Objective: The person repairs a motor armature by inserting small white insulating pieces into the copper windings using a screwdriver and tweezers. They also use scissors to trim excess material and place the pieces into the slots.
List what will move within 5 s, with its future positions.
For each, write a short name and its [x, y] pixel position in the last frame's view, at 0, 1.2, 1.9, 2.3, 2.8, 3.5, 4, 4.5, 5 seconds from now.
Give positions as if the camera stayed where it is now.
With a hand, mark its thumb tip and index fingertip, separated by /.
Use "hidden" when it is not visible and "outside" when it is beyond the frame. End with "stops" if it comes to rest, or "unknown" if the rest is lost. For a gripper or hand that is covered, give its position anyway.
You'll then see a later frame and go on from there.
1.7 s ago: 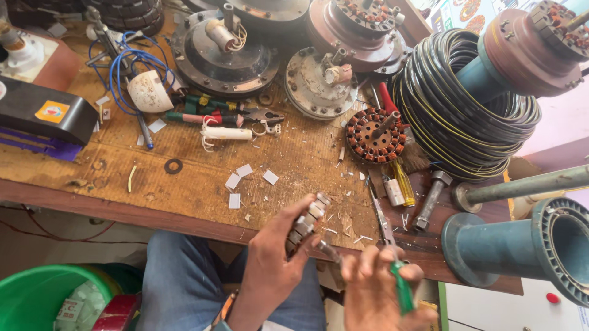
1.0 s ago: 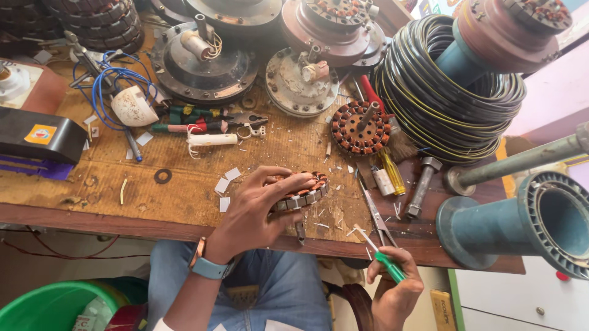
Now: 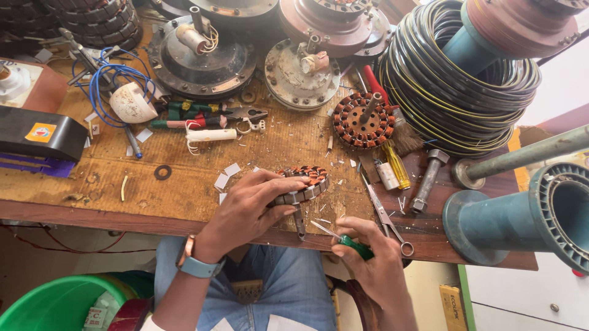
green-handled screwdriver: [346, 241] [330, 204] [330, 209] [349, 210] [353, 214] [328, 219] [329, 203] [327, 195] [357, 200]
left hand: [296, 214]/[300, 184] [308, 204]/[307, 176] [314, 200]/[317, 176] [307, 199]/[308, 171] [308, 197]/[317, 173] [304, 193]/[311, 178] [293, 195]/[305, 178] [294, 203]/[303, 184] [305, 213]/[319, 185]
right hand: [336, 247]/[343, 224] [327, 217]/[327, 197] [329, 219]/[325, 199] [341, 217]/[342, 200] [341, 215]/[337, 199] [319, 221]/[323, 203] [322, 208]/[320, 191] [328, 210]/[317, 190] [353, 209]/[346, 192]

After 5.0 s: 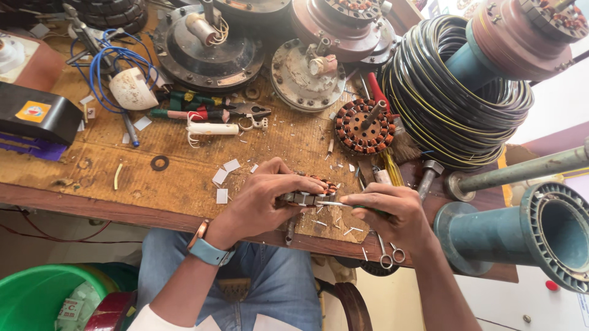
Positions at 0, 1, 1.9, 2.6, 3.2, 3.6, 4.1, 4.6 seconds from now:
copper-wound motor armature with shaft: [304, 191] [310, 188] [313, 196] [327, 195] [333, 198] [337, 201] [335, 199] [314, 200]
green-handled screwdriver: [357, 206] [345, 216] [354, 224] [357, 229] [364, 231] [378, 242] [358, 228] [389, 218]
left hand: [304, 215]/[321, 189] [319, 208]/[326, 186] [314, 219]/[322, 187] [317, 208]/[339, 187] [330, 209]/[350, 190] [332, 210]/[351, 195] [328, 209]/[349, 191] [300, 214]/[324, 181]
right hand: [352, 215]/[346, 197] [353, 237]/[343, 207] [355, 235]/[347, 211] [354, 236]/[355, 219] [358, 234]/[363, 220] [370, 244]/[368, 225] [355, 251]/[352, 220] [380, 209]/[382, 197]

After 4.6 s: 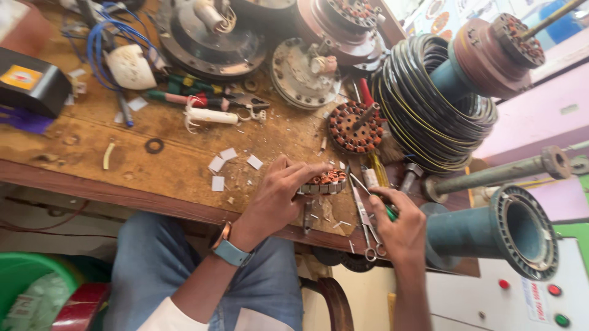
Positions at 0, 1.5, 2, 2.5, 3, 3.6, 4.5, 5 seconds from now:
green-handled screwdriver: [382, 204] [322, 154] stops
steel scissors: [364, 221] [364, 221] [364, 221] [361, 218] [369, 248] [304, 278] [285, 284] [371, 228]
small white insulating piece: hidden [100, 152] [131, 208] [147, 213] [176, 237] [283, 251] [286, 247] [274, 249]
left hand: [302, 196]/[330, 163] [101, 162]/[96, 147] [142, 217]/[128, 203] [140, 217]/[138, 213] [171, 238]/[166, 235] [274, 249]/[277, 246] [282, 243]/[283, 243] [270, 249]/[273, 243]
right hand: [373, 196]/[375, 186] [390, 208]/[387, 204] [393, 224]/[392, 217] [371, 253]/[378, 242] [365, 279]/[383, 254] outside/[279, 285] outside/[274, 322] [383, 266]/[391, 247]

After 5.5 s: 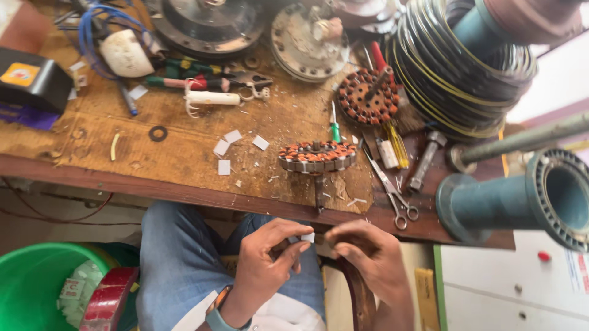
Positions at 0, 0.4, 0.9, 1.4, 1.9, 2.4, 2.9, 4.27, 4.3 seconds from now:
small white insulating piece: [307, 237] [307, 248] [317, 241] [317, 245] [311, 241] [308, 249] [324, 243] [360, 240] [365, 238]
left hand: [304, 246]/[307, 232] [301, 245]/[306, 238] [310, 247]/[309, 233] [311, 251]/[313, 242] [305, 243]/[304, 240] [314, 240]/[307, 241] [326, 246]/[329, 238] [327, 251]/[329, 249] [326, 247]/[327, 243]
right hand: [339, 246]/[338, 233] [312, 248]/[319, 235] [321, 247]/[328, 232] [320, 249]/[329, 243] [313, 249]/[312, 242] [311, 243]/[312, 241] [330, 243]/[336, 218] [364, 243]/[363, 242] [369, 242]/[367, 240]

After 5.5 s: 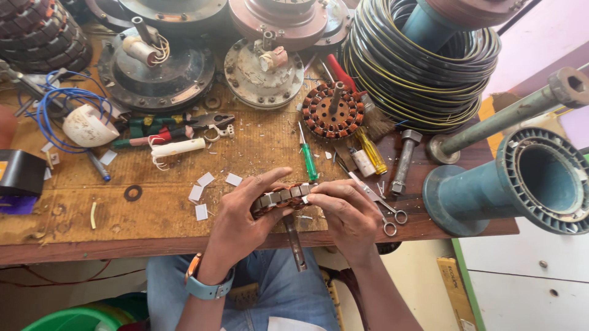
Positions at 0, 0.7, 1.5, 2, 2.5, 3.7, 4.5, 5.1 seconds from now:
copper-wound motor armature with shaft: [281, 200] [285, 190] [294, 187] [299, 188] [296, 201] [287, 221] [293, 221] [281, 224]
small white insulating piece: [306, 200] [298, 190] [301, 190] [303, 194] [298, 210] hidden hidden hidden
left hand: [290, 211]/[288, 168] [289, 197]/[293, 170] [294, 195]/[298, 172] [297, 201]/[298, 176] [294, 219]/[296, 190] [300, 239]/[276, 216] [295, 235]/[280, 219] [269, 249]/[265, 216]
right hand: [313, 198]/[311, 192] [310, 193]/[303, 182] [312, 193]/[310, 184] [314, 198]/[307, 190] [302, 212]/[306, 198] [295, 239]/[296, 212] [298, 238]/[305, 215] [290, 222]/[296, 200]

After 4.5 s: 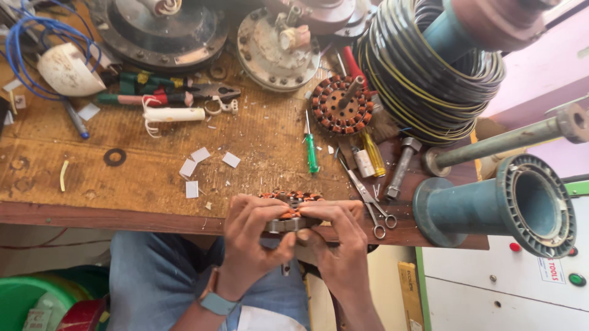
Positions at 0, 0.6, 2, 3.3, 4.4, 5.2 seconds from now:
copper-wound motor armature with shaft: [293, 214] [276, 215] [274, 207] [284, 217] [268, 185] [268, 185]
small white insulating piece: hidden hidden hidden hidden [210, 252] [231, 287]
left hand: [296, 230]/[283, 210] [266, 240]/[264, 204] [260, 234]/[261, 220] [270, 237]/[258, 206] [208, 252]/[211, 245] [247, 273]/[246, 262]
right hand: [297, 233]/[308, 209] [286, 214]/[295, 192] [291, 201]/[288, 184] unknown

